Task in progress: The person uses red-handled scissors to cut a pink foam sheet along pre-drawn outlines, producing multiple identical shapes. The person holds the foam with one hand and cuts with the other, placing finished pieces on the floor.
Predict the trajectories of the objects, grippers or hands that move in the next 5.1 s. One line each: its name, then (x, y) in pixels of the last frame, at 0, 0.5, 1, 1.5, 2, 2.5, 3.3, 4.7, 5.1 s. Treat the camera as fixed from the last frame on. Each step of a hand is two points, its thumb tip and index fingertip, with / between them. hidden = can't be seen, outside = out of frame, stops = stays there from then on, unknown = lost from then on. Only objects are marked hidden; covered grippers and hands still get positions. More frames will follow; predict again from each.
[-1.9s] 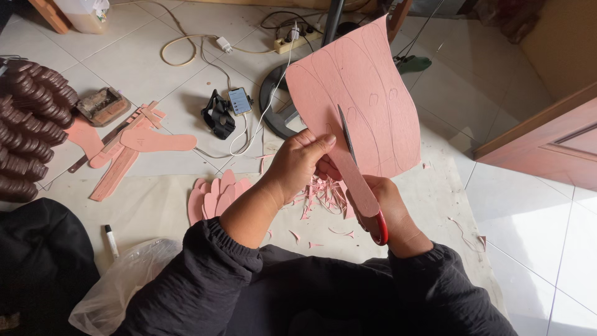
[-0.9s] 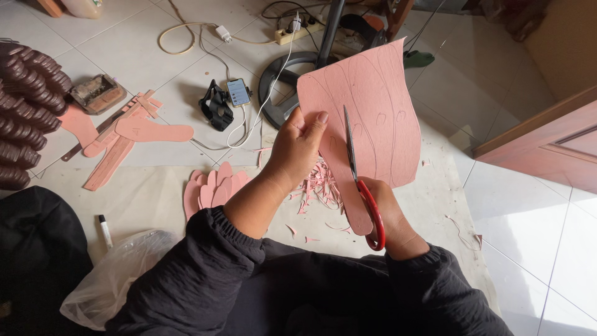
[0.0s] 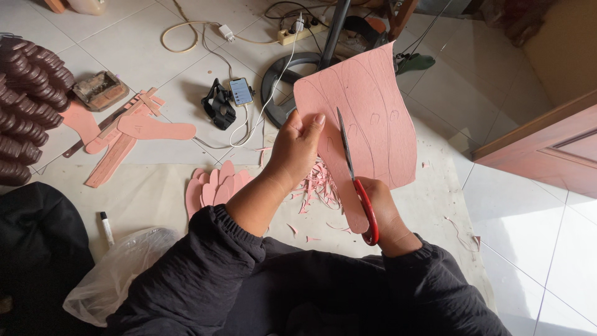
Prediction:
red-handled scissors: (354, 177) (360, 177) (362, 176) (364, 174) (367, 179) (369, 177) (350, 176) (357, 176) (357, 175)
pink foam sheet with outlines: (362, 118) (373, 126) (376, 124) (377, 124) (389, 134) (386, 132) (376, 135) (383, 135) (382, 134)
left hand: (322, 116)/(322, 118) (336, 131)/(332, 134) (336, 128)/(333, 129) (337, 125)/(334, 125) (349, 137)/(346, 133) (346, 133)/(342, 131) (332, 114)/(323, 128) (338, 124)/(333, 131) (338, 124)/(327, 134)
right hand: (345, 194)/(344, 199) (346, 193)/(347, 200) (359, 184)/(361, 195) (360, 183)/(363, 193) (363, 185)/(366, 196) (368, 186)/(370, 196) (346, 188)/(345, 202) (349, 185)/(343, 195) (352, 186)/(352, 203)

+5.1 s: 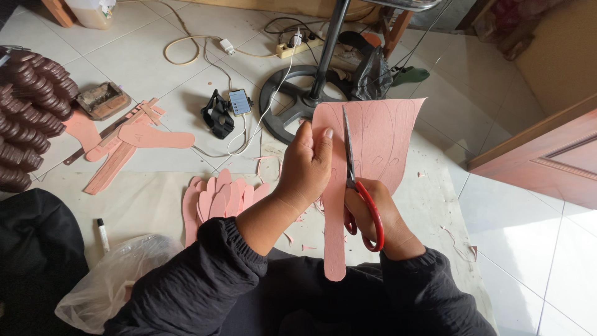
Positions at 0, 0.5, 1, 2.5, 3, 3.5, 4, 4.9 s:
red-handled scissors: (352, 182) (354, 183) (356, 184) (358, 181) (364, 185) (363, 182) (368, 184) (370, 180)
pink foam sheet with outlines: (375, 142) (377, 143) (382, 151) (383, 150) (392, 159) (393, 156) (394, 166) (389, 167)
left hand: (332, 132)/(322, 142) (332, 131)/(321, 143) (341, 140)/(330, 148) (339, 140)/(332, 155) (349, 153)/(340, 161) (345, 152)/(344, 158) (353, 166)/(349, 170) (354, 170)/(350, 172)
right hand: (347, 194)/(346, 210) (347, 193)/(352, 211) (349, 195)/(345, 209) (352, 190)/(351, 206) (351, 190)/(350, 203) (353, 192)/(359, 210) (358, 192)/(356, 206) (363, 193)/(363, 206)

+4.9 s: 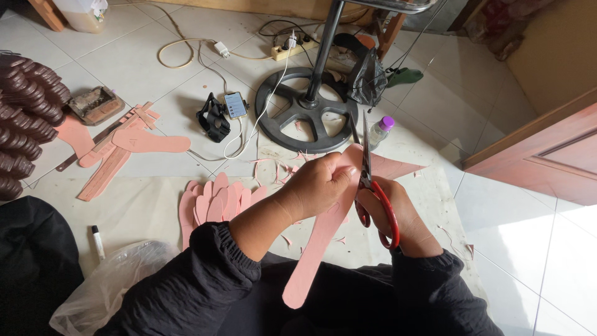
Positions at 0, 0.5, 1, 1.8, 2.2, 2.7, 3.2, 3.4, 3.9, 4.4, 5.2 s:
red-handled scissors: (368, 181) (369, 183) (373, 188) (373, 193) (383, 177) (351, 184) (420, 154) (389, 169) (386, 162) (349, 182) (347, 183)
pink foam sheet with outlines: (387, 168) (392, 176) hidden hidden (315, 201) stops
pink foam insole cutout: (327, 222) (311, 221) (296, 214) (296, 220) (325, 175) (322, 159) (352, 168) (338, 183) (328, 133) (324, 133) (326, 124)
left hand: (352, 172)/(348, 173) (347, 172)/(336, 176) (336, 181)/(318, 184) (337, 191)/(330, 194) (316, 135)/(320, 135) (305, 127)/(313, 133) (324, 164)/(329, 160) (322, 163)/(319, 165) (334, 145)/(336, 143) (322, 135)/(326, 133) (326, 139)/(322, 137)
right hand: (361, 195)/(362, 207) (366, 198)/(369, 213) (367, 199)/(376, 212) (371, 208)/(378, 214) (366, 182)/(357, 191) (334, 203)/(339, 200) (398, 154)/(383, 156) (365, 186)/(370, 184) (356, 167)/(366, 167) (336, 202)/(338, 198) (330, 201)/(332, 201)

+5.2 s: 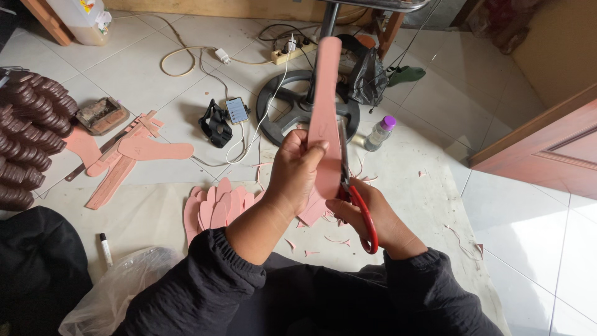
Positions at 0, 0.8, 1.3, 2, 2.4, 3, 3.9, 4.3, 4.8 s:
red-handled scissors: (348, 185) (357, 187) (357, 188) (355, 188) (358, 188) (359, 189) (363, 195) stops
pink foam insole cutout: (325, 126) (323, 129) (320, 129) (318, 129) (331, 144) (329, 143) (335, 167) (334, 166) (328, 170)
left hand: (325, 141)/(321, 139) (328, 149)/(326, 143) (328, 150)/(324, 144) (324, 149)/(321, 144) (335, 164)/(334, 155) (335, 161)/(334, 154) (329, 159)/(330, 158) (329, 157)/(329, 155) (318, 146)/(321, 144)
right hand: (331, 203)/(334, 203) (341, 199)/(347, 205) (346, 200)/(352, 210) (345, 194)/(350, 212) (352, 199)/(351, 208) (352, 197)/(354, 211) (352, 211)/(352, 219) (356, 215)/(355, 220) (352, 212)/(351, 219)

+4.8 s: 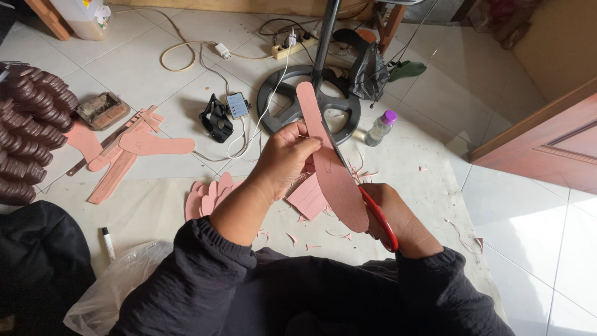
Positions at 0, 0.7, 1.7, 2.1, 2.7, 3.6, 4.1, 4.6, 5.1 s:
red-handled scissors: (361, 189) (364, 191) (364, 192) (349, 161) (347, 157) (370, 183) (426, 185) (428, 201) (412, 196)
pink foam sheet with outlines: (310, 197) (310, 197) (310, 197) (310, 197) (310, 197) (310, 197) (310, 197) (310, 197) (323, 187)
pink foam insole cutout: (329, 163) (339, 169) (340, 175) (344, 181) (342, 174) (324, 155) (220, 206) (241, 209) (241, 209)
left hand: (319, 140)/(322, 138) (329, 152)/(328, 149) (330, 156)/(332, 151) (334, 158)/(338, 154) (333, 154)/(337, 150) (322, 137)/(324, 128) (226, 149)/(223, 166) (245, 206)/(255, 198) (321, 210)/(298, 177)
right hand: (353, 206)/(352, 213) (348, 212)/(353, 214) (347, 208)/(345, 213) (345, 204)/(343, 210) (343, 198)/(344, 209) (351, 186)/(353, 197) (405, 201)/(414, 215) (403, 217)/(409, 220) (388, 213)/(397, 219)

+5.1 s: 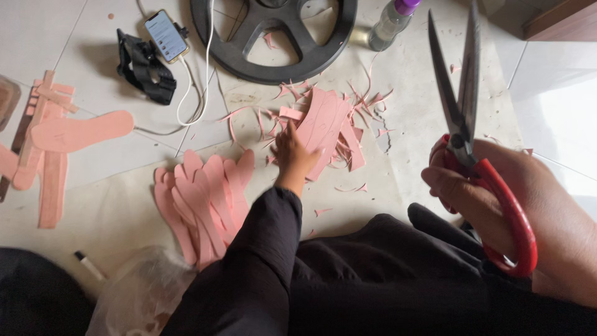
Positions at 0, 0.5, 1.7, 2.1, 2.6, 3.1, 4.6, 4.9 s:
red-handled scissors: (463, 152) (467, 135) (492, 97) (380, 137) (397, 124) (392, 121) (404, 116) (402, 114)
pink foam sheet with outlines: (322, 129) (317, 132) outside outside outside outside outside outside
left hand: (325, 152)/(287, 115) (302, 132)/(293, 128) (303, 78)/(308, 60) (330, 84)/(335, 74) (361, 79)/(367, 68) (358, 76)/(363, 69) (355, 76)/(354, 73) (351, 78)/(349, 74)
right hand: (426, 184)/(439, 187) (434, 149)/(444, 168) (439, 103)/(420, 120) (349, 163)/(362, 165) (371, 157)/(374, 152) (373, 152)/(376, 144) (399, 140)/(404, 146) (397, 140)/(405, 146)

